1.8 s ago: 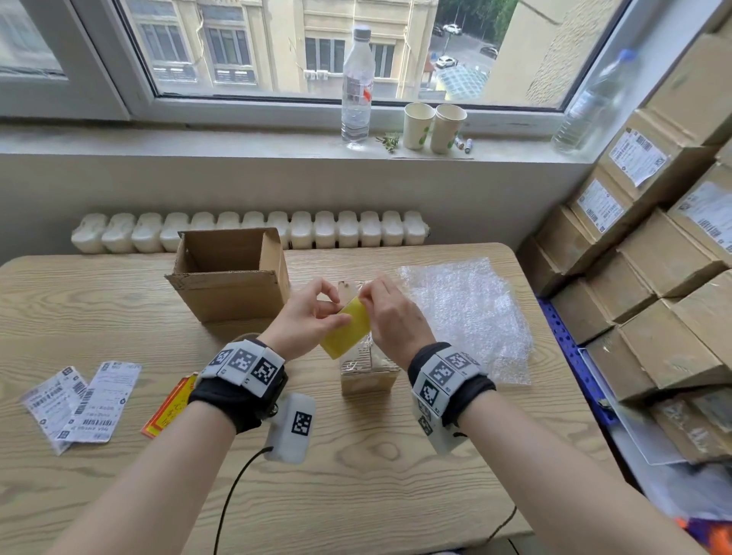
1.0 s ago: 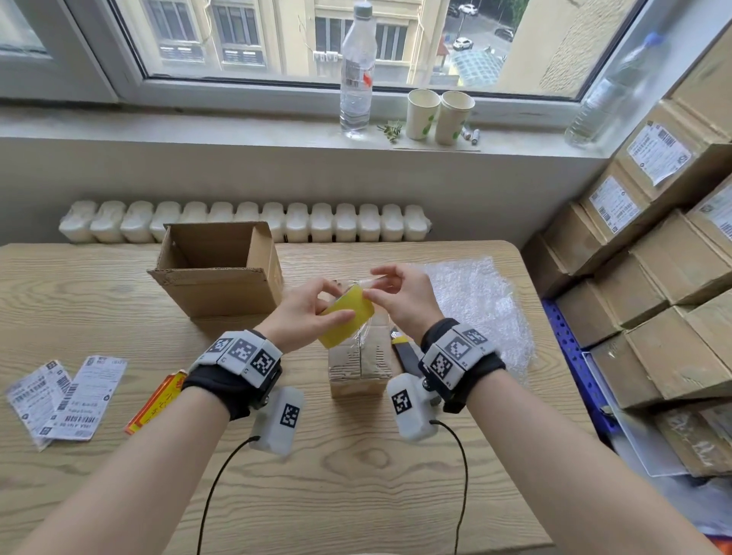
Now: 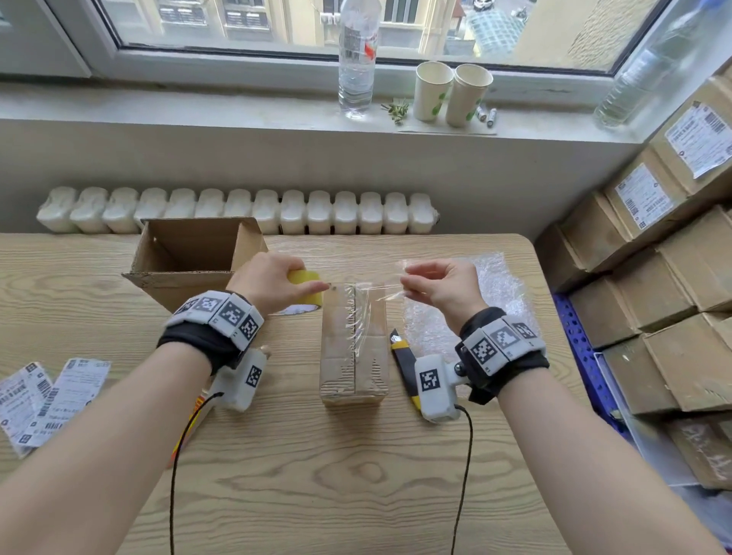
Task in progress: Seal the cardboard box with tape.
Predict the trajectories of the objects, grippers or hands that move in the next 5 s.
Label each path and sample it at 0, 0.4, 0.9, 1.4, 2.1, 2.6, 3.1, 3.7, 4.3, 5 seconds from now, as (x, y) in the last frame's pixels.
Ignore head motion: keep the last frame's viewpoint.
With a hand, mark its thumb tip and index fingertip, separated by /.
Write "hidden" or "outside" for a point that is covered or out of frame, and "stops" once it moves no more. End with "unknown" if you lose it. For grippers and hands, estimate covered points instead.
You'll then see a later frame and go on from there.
yellow tape roll: (303, 289) (313, 273) (310, 282) (305, 284) (288, 285) (285, 286) (277, 289) (275, 292) (282, 293) (281, 286)
black and yellow utility knife: (404, 363) (404, 363) (404, 363) (404, 363) (404, 363) (404, 363) (403, 355) (407, 309) (312, 316) (309, 331)
left hand: (328, 279)/(300, 289) (336, 268)/(313, 269) (333, 276)/(308, 279) (331, 277)/(301, 282) (303, 281)/(294, 283) (304, 279)/(307, 275) (303, 273)/(303, 274) (303, 271)/(298, 274) (302, 269)/(299, 271) (293, 263)/(292, 266)
right hand: (401, 280)/(407, 272) (391, 283)/(399, 275) (374, 282)/(393, 274) (372, 283)/(391, 237) (338, 330)/(343, 281) (403, 307)/(402, 300) (396, 370)/(417, 353) (402, 303)/(408, 302) (312, 302)/(313, 308) (305, 310)/(311, 322)

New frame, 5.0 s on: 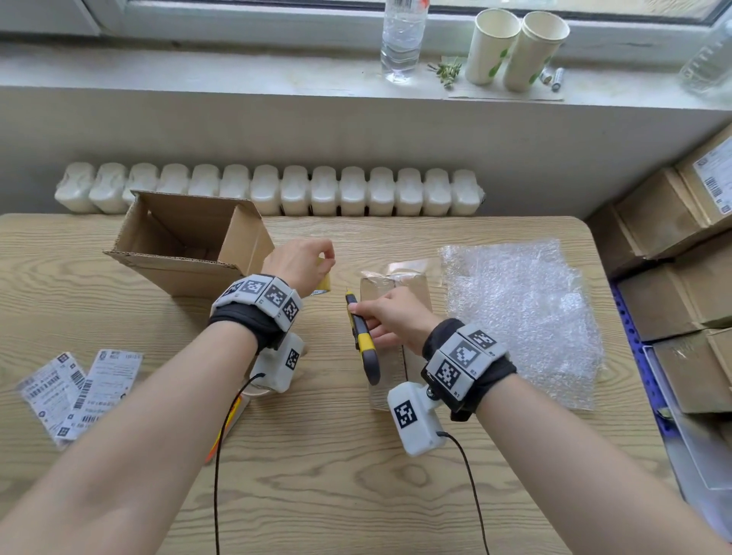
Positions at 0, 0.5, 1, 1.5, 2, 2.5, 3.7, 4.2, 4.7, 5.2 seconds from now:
yellow tape roll: (321, 281) (323, 295) (322, 292) (311, 301) stops
black and yellow utility knife: (363, 340) (446, 309) (470, 341) (446, 335) (458, 351) stops
left hand: (332, 253)/(331, 257) (329, 288)/(329, 284) (328, 290)/(324, 284) (333, 318)/(335, 304) (338, 310)/(349, 297) (378, 312)/(362, 272) (364, 270)/(361, 272) (373, 277)/(370, 274) (369, 293)/(378, 276) (400, 297)/(399, 274)
right hand: (349, 308)/(355, 321) (438, 289)/(438, 279) (455, 334)/(464, 326) (444, 347)/(456, 327) (449, 308)/(451, 284) (399, 306)/(424, 266) (414, 304)/(422, 266) (414, 302)/(418, 276) (418, 303)/(412, 275) (407, 306)/(404, 274)

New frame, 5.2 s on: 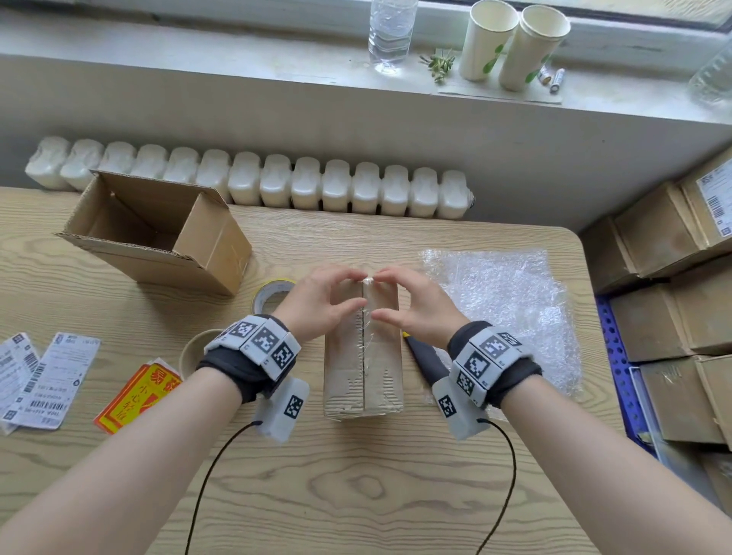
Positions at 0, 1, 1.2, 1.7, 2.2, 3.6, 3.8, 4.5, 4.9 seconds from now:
small closed cardboard box: (364, 347) (359, 344) (361, 345) (362, 350) (360, 352) (362, 329) (367, 333) stops
left hand: (366, 302)/(367, 277) (342, 309)/(356, 280) (348, 314)/(357, 281) (351, 357)/(367, 313) (348, 415)/(360, 367) (322, 385)/(301, 317) (319, 366)/(305, 299) (258, 401)/(269, 384) (141, 466)/(157, 453)
right hand: (372, 312)/(373, 277) (354, 369)/(351, 316) (355, 408)/(352, 345) (374, 450)/(351, 397) (381, 420)/(368, 390) (424, 335)/(420, 297) (424, 346)/(428, 299) (338, 378)/(345, 359) (215, 480)/(208, 467)

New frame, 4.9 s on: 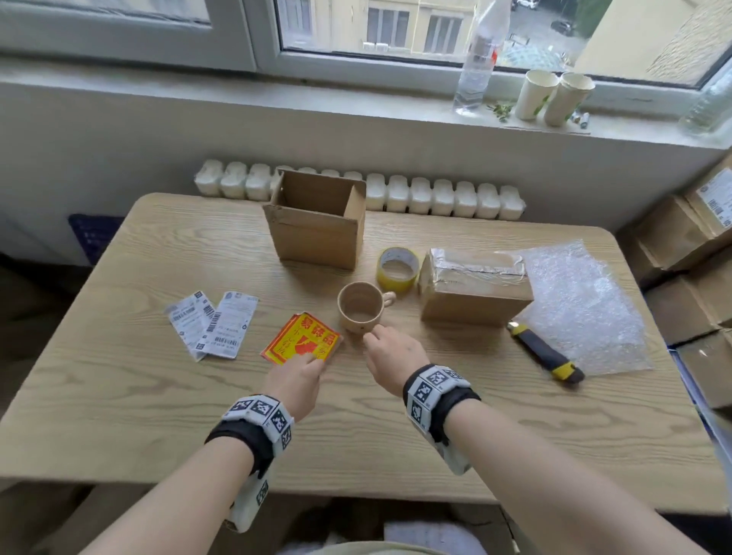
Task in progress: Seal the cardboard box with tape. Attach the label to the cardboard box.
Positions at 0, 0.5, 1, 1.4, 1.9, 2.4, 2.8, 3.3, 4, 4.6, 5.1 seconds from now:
red and yellow fragile sticker: (302, 341) (301, 345) (319, 371) (322, 378) (325, 384) (332, 381) (362, 373) (402, 364) (448, 367) (452, 333) (470, 347)
red and yellow fragile sticker: hidden hidden (301, 334) (311, 337) (315, 340) (313, 363) stops
white sticker backing paper: hidden hidden hidden hidden hidden hidden hidden hidden (377, 378) (416, 389) (416, 389)
left hand: (316, 374)/(319, 371) (276, 390)/(286, 376) (295, 363)/(290, 343) (310, 361)/(303, 340) (317, 377)/(316, 356) (321, 363)/(314, 372) (357, 352)/(366, 359) (386, 333)/(395, 343) (355, 348)/(356, 363) (458, 322)/(450, 330) (449, 328)/(456, 330)
right hand: (376, 382)/(375, 366) (316, 377)/(307, 351) (340, 403)/(323, 387) (347, 405)/(330, 390) (349, 404)/(338, 403) (356, 400)/(336, 381) (352, 361)/(356, 348) (392, 342)/(391, 339) (456, 348)/(449, 352) (447, 344)/(436, 328) (489, 324)/(491, 322)

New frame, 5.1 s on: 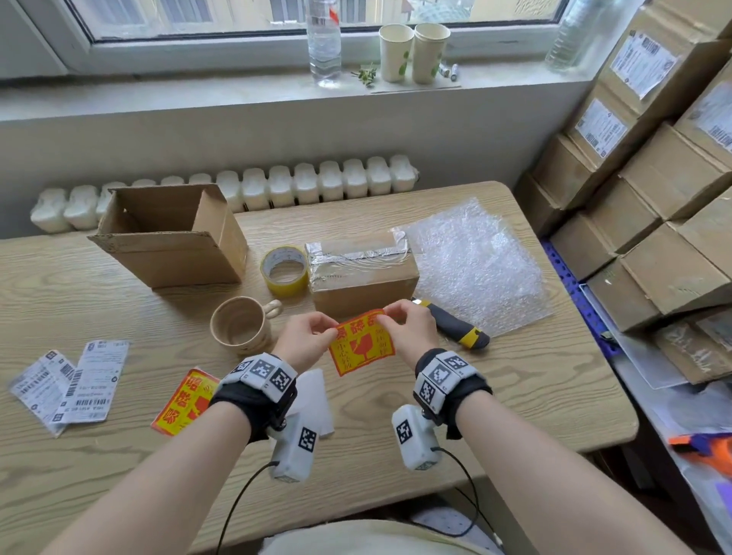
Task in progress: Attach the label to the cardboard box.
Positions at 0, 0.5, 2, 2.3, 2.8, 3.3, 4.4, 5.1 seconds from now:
red and yellow fragile sticker: (361, 342) (367, 314) (359, 300) (357, 301) (346, 303) (361, 300) (359, 297) (352, 298)
left hand: (336, 328)/(342, 328) (342, 299)/(341, 300) (334, 297)/(332, 272) (329, 291)/(331, 271) stops
right hand: (378, 313)/(383, 309) (386, 296)/(391, 297) (382, 298)/(383, 304) (386, 291)/(380, 294) (359, 297)/(352, 299) (330, 317)/(326, 319) (392, 283)/(383, 286) (374, 281)/(366, 286)

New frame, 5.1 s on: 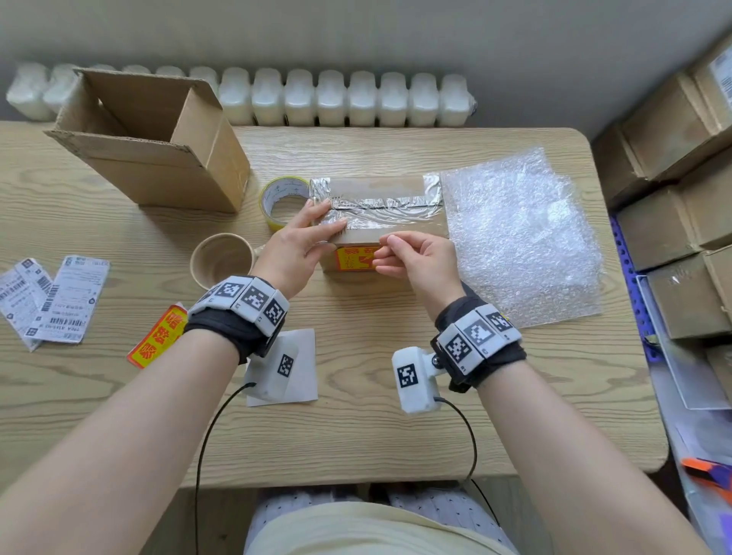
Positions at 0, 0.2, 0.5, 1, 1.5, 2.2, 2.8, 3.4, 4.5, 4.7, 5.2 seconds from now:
red and yellow fragile sticker: (359, 257) (373, 256) (366, 255) (372, 257) (374, 253) (382, 255) stops
white shipping label: (69, 299) (69, 299) (69, 299) (69, 299) (69, 299) (69, 299) (69, 299) (69, 299) (105, 306) (104, 313) (126, 327)
left hand: (329, 242)/(344, 218) (330, 242)/(344, 218) (329, 242)/(344, 218) (328, 242)/(343, 219) (327, 233)/(344, 219) (339, 245)/(340, 218) (286, 295)/(276, 294) (77, 318)/(84, 321) (78, 347)/(74, 340) (85, 344)/(81, 344) (100, 338)/(88, 320)
right hand: (389, 242)/(378, 246) (364, 279)/(359, 282) (358, 263)/(349, 265) (344, 282)/(341, 279) (338, 257)/(327, 261) (403, 263)/(393, 264) (320, 261)/(334, 261) (83, 287)/(110, 282) (100, 377)/(95, 351) (92, 369)/(102, 354) (116, 376)/(120, 361)

